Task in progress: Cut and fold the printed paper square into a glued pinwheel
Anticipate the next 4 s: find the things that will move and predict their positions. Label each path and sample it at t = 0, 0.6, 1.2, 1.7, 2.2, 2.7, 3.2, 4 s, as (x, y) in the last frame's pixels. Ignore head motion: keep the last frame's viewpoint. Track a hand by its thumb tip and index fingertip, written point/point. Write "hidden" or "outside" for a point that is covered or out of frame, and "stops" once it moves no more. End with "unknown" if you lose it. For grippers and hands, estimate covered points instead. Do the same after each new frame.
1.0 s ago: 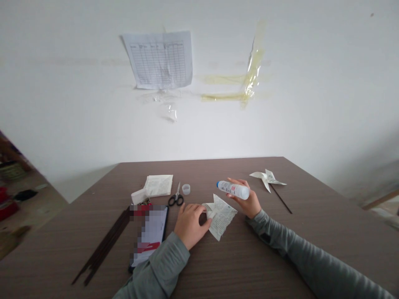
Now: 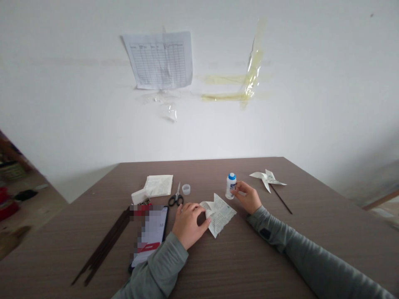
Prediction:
white glue bottle with blue top: (231, 186) (229, 186) (209, 178) (199, 181) stops
printed paper square, partly folded into a pinwheel: (218, 213) (217, 213) (210, 213) (210, 213) (210, 212) (211, 209) stops
left hand: (208, 218)/(207, 215) (206, 219)/(207, 212) (196, 218)/(201, 211) (195, 218)/(200, 211) (197, 217)/(200, 211) (202, 216)/(202, 210) (202, 216)/(205, 208) (202, 218)/(205, 210)
right hand: (228, 189)/(236, 193) (227, 192)/(230, 186) (205, 185)/(208, 179) (194, 188)/(197, 181) (206, 191)/(205, 184) (213, 219)/(211, 215) (212, 223)/(210, 217) (217, 212)/(213, 215)

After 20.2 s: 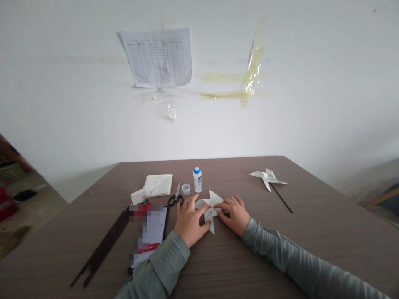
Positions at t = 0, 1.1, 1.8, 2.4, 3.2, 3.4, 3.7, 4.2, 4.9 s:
left hand: (205, 222)/(210, 208) (206, 223)/(210, 212) (206, 223)/(210, 209) (200, 218)/(206, 203) (198, 214)/(203, 203) (203, 214)/(206, 206) (205, 216)/(207, 203) stops

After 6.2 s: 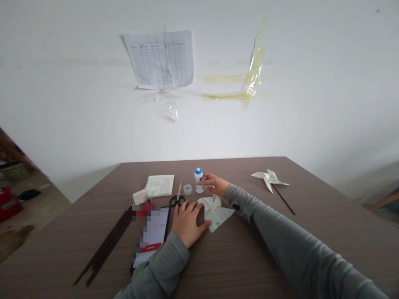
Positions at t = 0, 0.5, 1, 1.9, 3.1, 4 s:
white glue bottle with blue top: (199, 180) (203, 179) (220, 178) (227, 183) (221, 193) (229, 182)
right hand: (208, 188)/(193, 184) (212, 186)/(198, 184) (224, 182)/(215, 183) (222, 189)/(221, 182) (214, 196)/(223, 199) (226, 184)/(227, 184)

